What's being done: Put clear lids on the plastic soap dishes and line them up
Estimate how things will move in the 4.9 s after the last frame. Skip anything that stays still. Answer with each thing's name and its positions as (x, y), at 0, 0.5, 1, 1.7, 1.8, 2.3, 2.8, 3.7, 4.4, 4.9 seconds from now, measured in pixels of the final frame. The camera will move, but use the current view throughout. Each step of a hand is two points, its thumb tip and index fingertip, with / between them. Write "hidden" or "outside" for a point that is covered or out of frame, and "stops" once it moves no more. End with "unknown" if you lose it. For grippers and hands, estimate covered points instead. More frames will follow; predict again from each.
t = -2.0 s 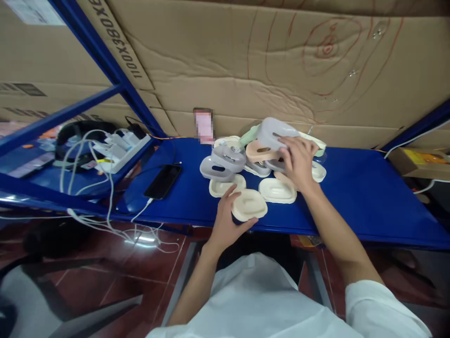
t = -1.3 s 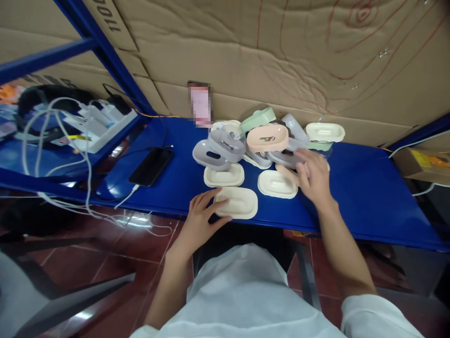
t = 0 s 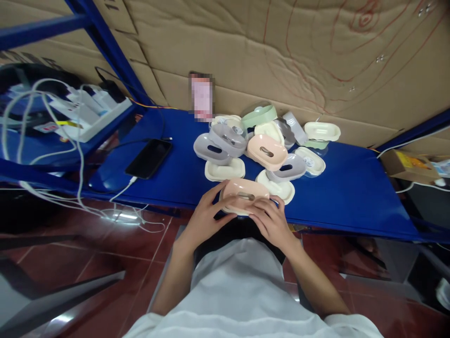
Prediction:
pink soap dish: (245, 195) (237, 195) (224, 196) (219, 200) (216, 199) (215, 205) (219, 201) (360, 184) stops
clear lid with sticker: (231, 131) (231, 131) (231, 131) (234, 130) (236, 152) (224, 198) (224, 197) (361, 181) stops
cream soap dish base: (277, 188) (277, 188) (277, 188) (277, 188) (277, 188) (277, 188) (277, 188) (277, 188) (258, 201) hidden
gray-purple soap dish: (289, 168) (289, 168) (289, 168) (289, 168) (289, 168) (289, 168) (289, 168) (289, 168) (270, 190) (266, 197)
left hand: (232, 212)/(238, 195) (228, 212)/(226, 187) (226, 213)/(229, 194) (225, 212)/(225, 190) (224, 211)/(215, 181) (224, 213)/(216, 180) (224, 214)/(217, 180) (237, 200)/(242, 190) (250, 203)/(257, 192) (256, 210)/(257, 181)
right hand: (254, 216)/(246, 210) (254, 212)/(243, 207) (246, 210)/(232, 203) (231, 132)/(237, 119) (239, 161)/(236, 139) (242, 211)/(227, 199) (238, 215)/(227, 195) (305, 188)/(306, 173) (264, 211)/(255, 199) (303, 175)/(309, 163)

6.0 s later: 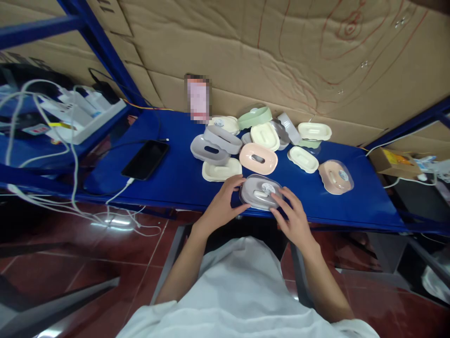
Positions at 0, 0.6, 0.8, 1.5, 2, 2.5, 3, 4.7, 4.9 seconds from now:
gray-purple soap dish: (261, 194) (262, 197) (285, 192) (337, 179) stops
clear lid with sticker: (263, 191) (264, 193) (288, 189) (340, 177) stops
pink soap dish: (258, 158) (258, 158) (258, 158) (260, 158) (266, 180) (254, 182) (246, 186) (243, 189) (242, 188)
cream soap dish base: (221, 170) (221, 170) (221, 170) (221, 170) (221, 170) (238, 191) hidden hidden hidden
cream soap dish base: (303, 159) (303, 159) (303, 159) (303, 159) (303, 159) (303, 159) (302, 158) (288, 172) (288, 172)
left hand: (248, 204)/(246, 180) (249, 205)/(250, 189) (248, 202)/(248, 181) (251, 183)/(260, 168) (234, 190)/(239, 178) (238, 199)/(244, 182) (238, 200)/(240, 191) (237, 203)/(236, 195) (237, 203)/(235, 183)
right hand: (274, 210)/(272, 193) (267, 212)/(269, 191) (287, 206)/(292, 188) (314, 182)/(324, 166) (270, 195)/(263, 187) (263, 199)/(254, 189) (284, 173)/(288, 160) unknown

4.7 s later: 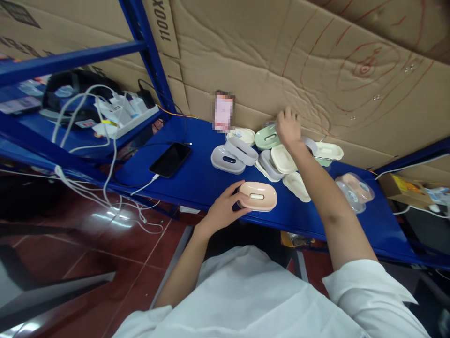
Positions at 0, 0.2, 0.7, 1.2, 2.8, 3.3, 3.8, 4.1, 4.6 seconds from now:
pink soap dish: (357, 187) (357, 187) (357, 187) (357, 187) (350, 182) (344, 166) (348, 167) stops
clear lid with sticker: (359, 185) (359, 185) (359, 185) (359, 185) (353, 180) (347, 166) stops
gray-purple soap dish: (349, 197) (349, 197) (349, 197) (349, 197) (339, 191) (345, 182) stops
clear lid with sticker: (352, 194) (352, 194) (352, 194) (352, 194) (341, 190) (347, 180) stops
pink soap dish: (257, 196) (257, 196) (256, 195) (254, 197) (259, 198) (261, 198) (269, 204) (299, 214) (357, 205)
clear lid with sticker: hidden (272, 128) (258, 192) (257, 194) (261, 195) (264, 195) (272, 201) (302, 212) (360, 203)
left hand: (248, 209)/(248, 201) (248, 209)/(249, 191) (251, 208)/(244, 177) (249, 209)/(247, 184) (250, 210)/(250, 187) (250, 209)/(249, 187) (256, 216)/(256, 193) (255, 214)/(257, 189) (251, 204)/(255, 195)

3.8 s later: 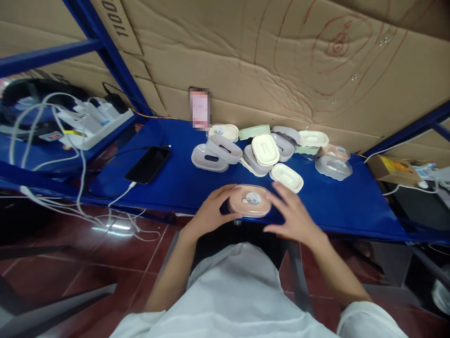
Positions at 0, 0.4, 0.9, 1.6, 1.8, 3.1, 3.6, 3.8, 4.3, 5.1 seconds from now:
pink soap dish: (250, 201) (282, 207) (343, 191) stops
clear lid with sticker: (252, 198) (285, 204) (346, 189) stops
cream soap dish base: (287, 177) (287, 177) (287, 177) (247, 193) (245, 198) hidden hidden hidden hidden hidden
gray-purple soap dish: (210, 158) (210, 158) (210, 158) (221, 167) (241, 181) (238, 186) (234, 185) (235, 186) (238, 189) (337, 209)
clear lid with sticker: hidden hidden hidden (204, 153) (204, 153) (216, 151) (233, 181) (234, 183) (239, 186) (340, 206)
left hand: (241, 215)/(240, 190) (241, 213)/(240, 186) (236, 202)/(239, 193) (211, 177)/(214, 172) (227, 191)/(231, 186) (234, 198)/(229, 191) (230, 197)/(222, 174) (229, 196)/(224, 176) (230, 198)/(230, 182) (232, 195)/(235, 186)
right hand: (275, 212)/(276, 186) (285, 221)/(283, 201) (312, 196)/(315, 179) (255, 210)/(250, 197) (252, 205)/(256, 183) (224, 165)/(222, 151) (250, 197)/(243, 180) (244, 200)/(237, 181) (247, 205)/(244, 183) (344, 220)/(352, 203)

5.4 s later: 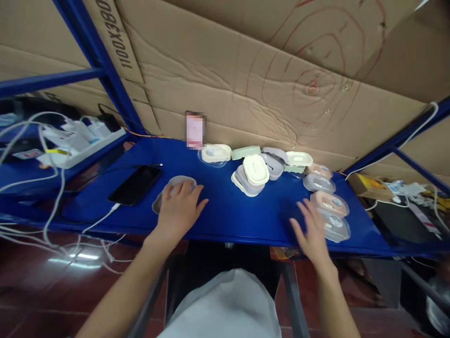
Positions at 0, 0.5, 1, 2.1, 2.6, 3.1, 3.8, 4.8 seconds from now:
gray-purple soap dish: (173, 192) (175, 174) stops
cream soap dish base: (256, 169) (255, 170) (258, 165) (254, 175) (252, 176) (245, 177) (243, 200) (247, 204)
gray-purple soap dish: (245, 180) (245, 180) (242, 185) (231, 173) (231, 173) (231, 173) (234, 171) (250, 189)
cream soap dish base: (240, 186) (240, 186) (243, 197) (233, 201) (216, 193) (204, 190) stops
left hand: (210, 197)/(208, 187) (215, 188)/(230, 178) (234, 196)/(236, 192) (228, 210)/(225, 205) (224, 184)/(222, 177) (229, 188)/(230, 187) (225, 179)/(226, 180) (241, 203)/(247, 196)
right hand: (298, 223)/(303, 204) (250, 191)/(246, 187) (259, 180)/(256, 176) (254, 190)/(256, 185) (254, 190)/(255, 184) (254, 193)/(252, 187) (245, 222)/(246, 222) (255, 207)/(255, 205)

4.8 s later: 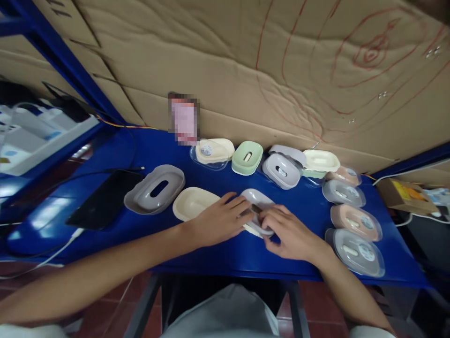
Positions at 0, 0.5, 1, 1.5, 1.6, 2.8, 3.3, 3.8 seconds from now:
gray-purple soap dish: (257, 208) (249, 199) (250, 204) (247, 201) (247, 201) (344, 189) (359, 173) (353, 170)
cream soap dish base: (195, 205) (195, 205) (195, 205) (195, 205) (195, 205) (195, 205) (198, 208) (208, 214)
clear lid with sticker: (210, 154) (210, 154) (213, 161) (230, 173) (239, 185) (347, 186) (361, 170) (356, 167)
left hand: (244, 224)/(253, 215) (239, 216)/(244, 213) (205, 171)/(218, 159) (226, 184)/(230, 170) (232, 192)/(237, 179) (240, 212)/(252, 199) (234, 205)/(240, 201) (224, 202)/(216, 204)
right hand: (263, 232)/(262, 230) (252, 221)/(243, 212) (253, 225)/(246, 215) (252, 222)/(247, 202) (252, 220)/(254, 196) (342, 212)/(354, 181) (354, 182)/(368, 167) (303, 184)/(303, 172)

